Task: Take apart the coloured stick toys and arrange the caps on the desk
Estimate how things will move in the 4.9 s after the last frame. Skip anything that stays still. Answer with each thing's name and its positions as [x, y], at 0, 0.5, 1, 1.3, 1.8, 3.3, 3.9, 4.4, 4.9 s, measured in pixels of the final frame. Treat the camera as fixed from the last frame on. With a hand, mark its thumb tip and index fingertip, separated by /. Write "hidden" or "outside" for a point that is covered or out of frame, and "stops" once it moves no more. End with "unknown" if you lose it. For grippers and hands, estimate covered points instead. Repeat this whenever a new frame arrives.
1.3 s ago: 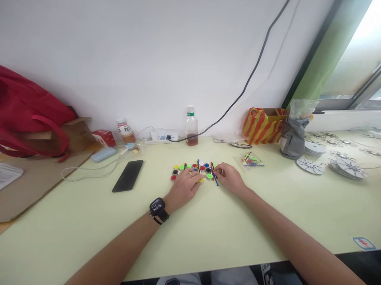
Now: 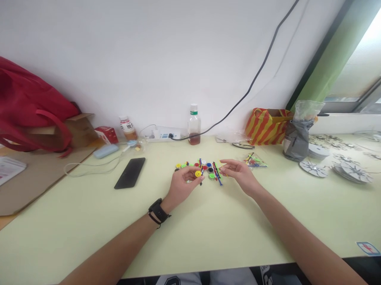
yellow round cap: [198, 173] [203, 176] [205, 179] [205, 181] [205, 182] [208, 178] [206, 175] [207, 176] [209, 179]
yellow plastic stick: [224, 165] [219, 177] [211, 180] [211, 181] [209, 180] [209, 184] [207, 183] [207, 182] [210, 183]
left hand: [205, 178]/[201, 172] [209, 183]/[208, 173] [208, 183]/[210, 176] [208, 184]/[212, 179] [209, 185]/[208, 183] [207, 182]/[207, 178] [206, 179]/[205, 174] [206, 178]/[205, 175] [208, 183]/[207, 179]
right hand: [221, 169]/[221, 164] [215, 180]/[216, 180] [212, 182]/[209, 180] [210, 183]/[211, 182] [211, 181]/[211, 179] [211, 180]/[212, 181] [213, 179]/[212, 182] [216, 177]/[220, 193] [209, 181]/[211, 185]

